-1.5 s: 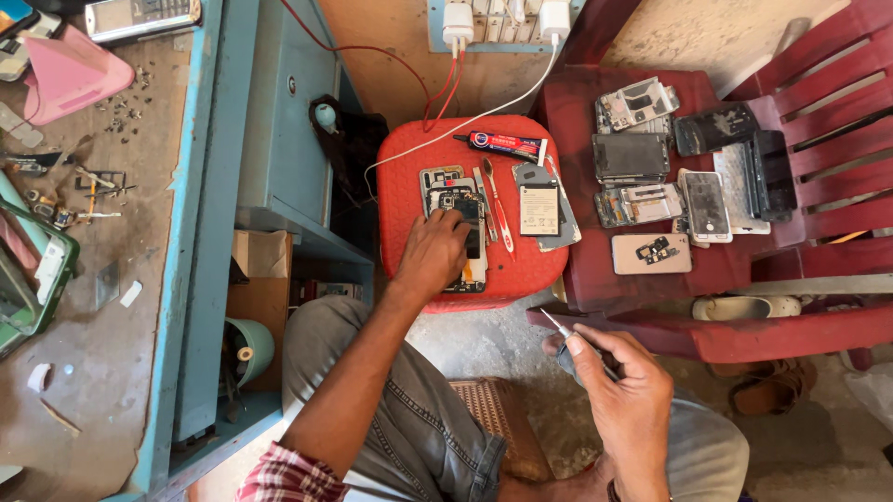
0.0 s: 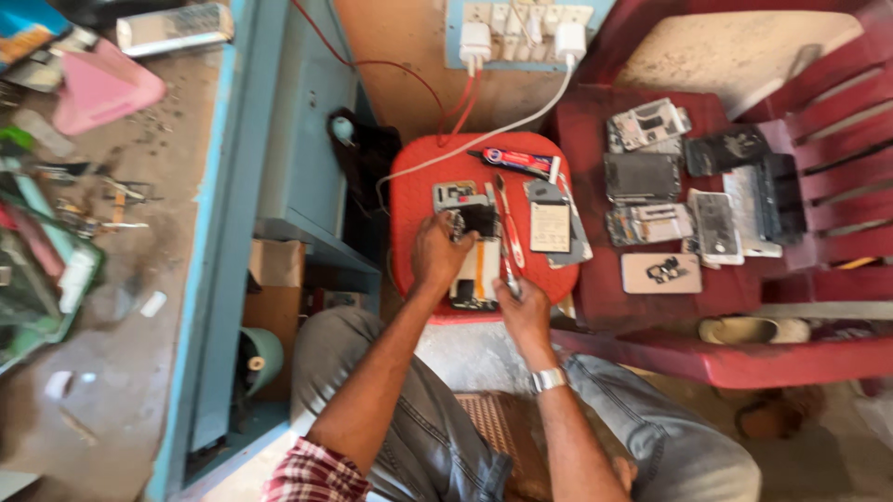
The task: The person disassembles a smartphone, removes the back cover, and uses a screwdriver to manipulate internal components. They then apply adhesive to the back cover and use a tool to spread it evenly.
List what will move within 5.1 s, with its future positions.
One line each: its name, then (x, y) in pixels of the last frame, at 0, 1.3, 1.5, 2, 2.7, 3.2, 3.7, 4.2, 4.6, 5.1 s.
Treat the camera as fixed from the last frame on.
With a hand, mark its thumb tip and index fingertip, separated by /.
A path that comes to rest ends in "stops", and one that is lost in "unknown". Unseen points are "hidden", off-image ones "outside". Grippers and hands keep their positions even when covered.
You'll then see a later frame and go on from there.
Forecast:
opened smartphone chassis with orange ribbon cable: (474, 259) (480, 312) (479, 313) (477, 314) stops
small grey precision screwdriver: (511, 279) (543, 321) (536, 329) (523, 324) (512, 316) (509, 314) stops
left hand: (477, 235)/(452, 218) (490, 289)/(492, 283) (489, 287)/(491, 279) (490, 289)/(490, 288) (487, 289)/(486, 288) (486, 288)/(485, 286) (486, 286)/(483, 288) stops
right hand: (497, 280)/(506, 298) (535, 324)/(533, 295) (518, 330)/(531, 311) (510, 321)/(521, 305) (500, 318)/(517, 300) (497, 314)/(512, 305) (496, 314)/(513, 296) (501, 312)/(512, 305) stops

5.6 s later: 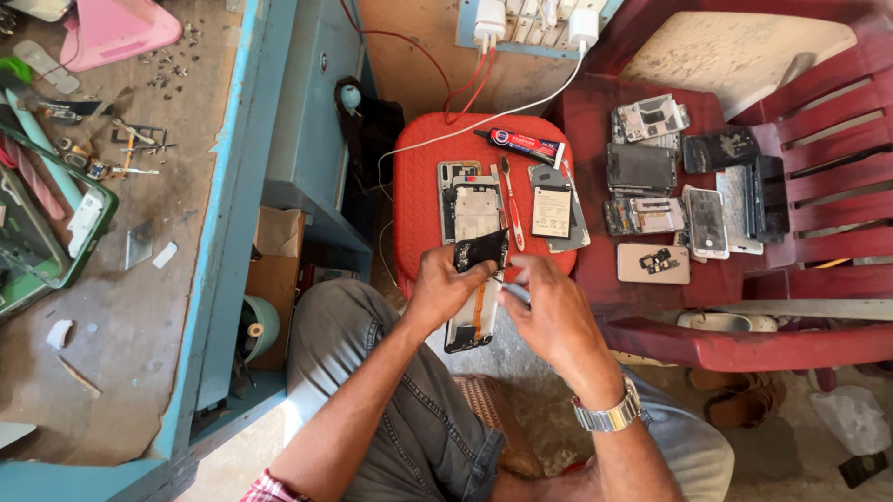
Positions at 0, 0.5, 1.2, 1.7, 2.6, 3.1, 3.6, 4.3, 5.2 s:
opened smartphone chassis with orange ribbon cable: (474, 290) (475, 287) (489, 305) (493, 310) (493, 309) (492, 310) (493, 310) (498, 308) (502, 320)
small grey precision screwdriver: (515, 289) (544, 270) (535, 288) (537, 294) (533, 288) (536, 290) (539, 293) (548, 294) (560, 291)
left hand: (491, 264)/(488, 266) (491, 260)/(492, 253) (504, 271)/(509, 264) (502, 287)/(507, 266) (499, 287)/(506, 269) (503, 289)/(509, 267) (502, 289)/(508, 270) (505, 296)/(511, 271) (471, 242)/(509, 268)
right hand: (506, 283)/(517, 264) (531, 287)/(531, 270) (511, 289)/(516, 283) (510, 287)/(518, 280) (510, 291)/(512, 282) (516, 294)/(516, 284) (515, 293)/(517, 285) (538, 288)/(529, 284) (534, 291)/(533, 290)

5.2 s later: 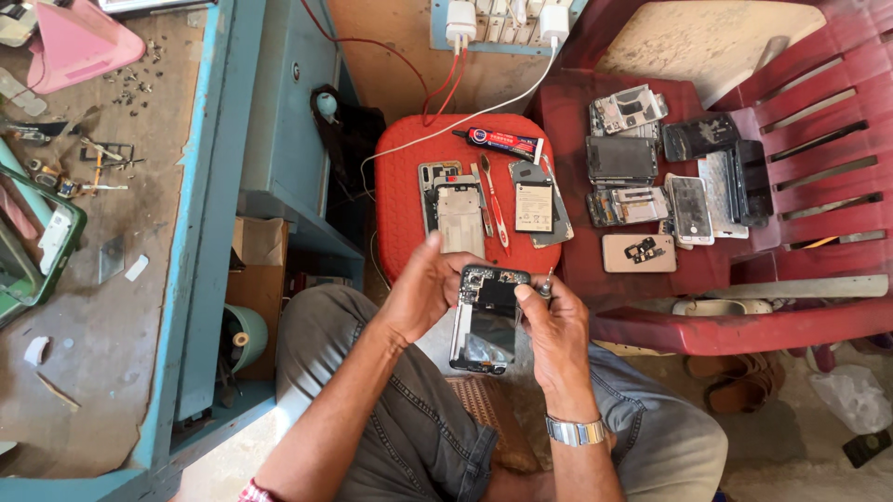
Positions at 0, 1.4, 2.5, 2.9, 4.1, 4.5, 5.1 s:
opened smartphone chassis with orange ribbon cable: (488, 319) (493, 356) (520, 454) (522, 458) (519, 447) (523, 451) (525, 467)
small grey precision screwdriver: (546, 287) (550, 314) (589, 409) (591, 412) (577, 419) stops
left hand: (452, 244)/(493, 268) (504, 317)/(506, 310) (497, 400)/(509, 390) (516, 418)/(523, 399) (496, 413)/(507, 405) (501, 428)/(512, 410) (504, 439)/(519, 412)
right hand: (520, 289)/(519, 288) (522, 313)/(523, 305) (559, 406)/(559, 397) (562, 408)/(559, 397) (537, 422)/(544, 399) (540, 419)/(548, 398) (546, 422)/(549, 396)

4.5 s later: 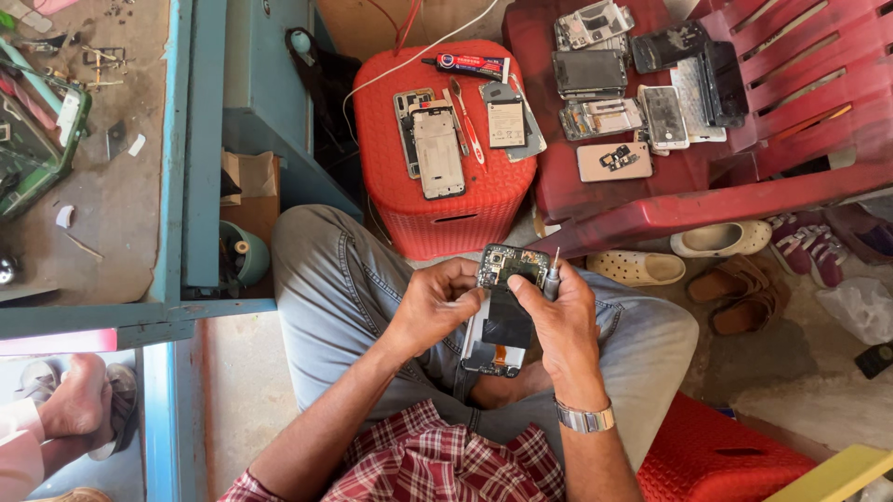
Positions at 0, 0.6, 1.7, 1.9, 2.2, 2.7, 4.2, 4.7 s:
opened smartphone chassis with orange ribbon cable: (502, 311) (504, 322) (494, 322) (492, 330) (500, 332) (490, 331) (462, 356) (465, 353)
small grey precision screwdriver: (553, 278) (552, 276) (544, 283) (546, 283) (549, 280) (547, 286) (534, 305) (544, 303)
left hand: (481, 294)/(490, 279) (482, 298)/(495, 277) (472, 293)/(482, 287) (473, 289)/(481, 289) (461, 281)/(481, 288) (476, 293)/(485, 290) (482, 329)/(490, 309) (470, 331)/(475, 318)
right hand: (513, 280)/(521, 262) (519, 280)/(521, 261) (499, 287)/(513, 262) (503, 289)/(515, 251) (510, 288)/(512, 257) (503, 292)/(515, 256) (509, 322)/(506, 313) (516, 320)/(514, 311)

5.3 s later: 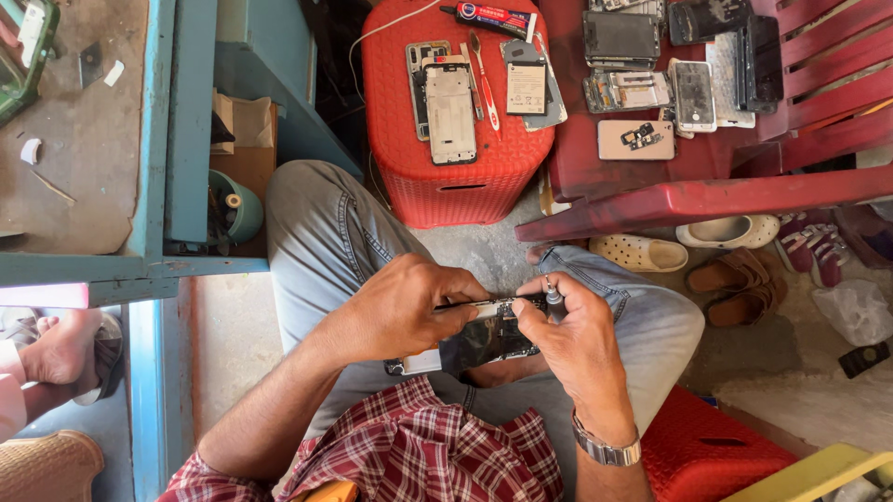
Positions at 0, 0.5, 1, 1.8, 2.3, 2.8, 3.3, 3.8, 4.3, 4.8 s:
opened smartphone chassis with orange ribbon cable: (466, 336) (478, 308) (494, 275) (426, 235) (404, 226) (413, 203) (442, 214) (450, 234) (462, 240) (466, 256)
small grey precision screwdriver: (553, 294) (578, 272) (553, 280) (536, 183) (507, 120) stops
left hand: (475, 316)/(479, 302) (472, 284)/(479, 274) (467, 286)/(484, 233) (420, 205)/(428, 205) (393, 196)/(402, 199) (400, 174)/(410, 173) (421, 201)/(420, 194) (447, 202)/(424, 187) (438, 212)/(425, 197) (441, 232)/(427, 177)
right hand: (517, 304)/(520, 297) (549, 277)/(546, 258) (519, 291)/(536, 243) (522, 194)/(530, 171) (506, 131)/(515, 120) (466, 196)/(467, 197) (452, 251)/(460, 235) (477, 263)/(476, 252) (489, 264)/(486, 254) (500, 284)/(495, 274)

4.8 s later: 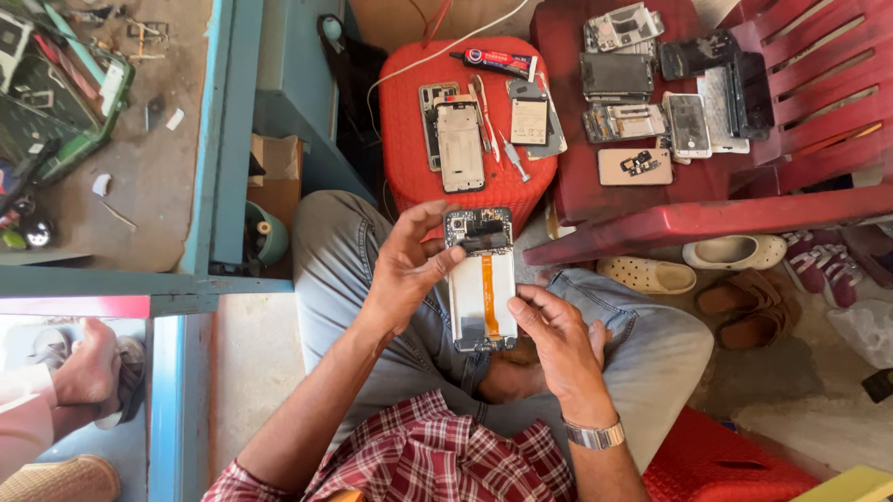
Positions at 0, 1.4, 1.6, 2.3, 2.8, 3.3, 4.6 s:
opened smartphone chassis with orange ribbon cable: (481, 280) (478, 330) (477, 337) (475, 354) (475, 351) (472, 347) (468, 347)
left hand: (458, 258)/(445, 207) (458, 283)/(466, 276) (457, 286)/(466, 282) (459, 293)/(467, 289) (459, 300)/(472, 292) (463, 303)/(475, 295) (461, 309)/(472, 301)
right hand: (514, 307)/(508, 297) (510, 283)/(501, 267) (510, 290)/(502, 276) (511, 301)/(504, 288) (510, 306)/(507, 295) (505, 289)/(503, 276) (499, 288)/(508, 282)

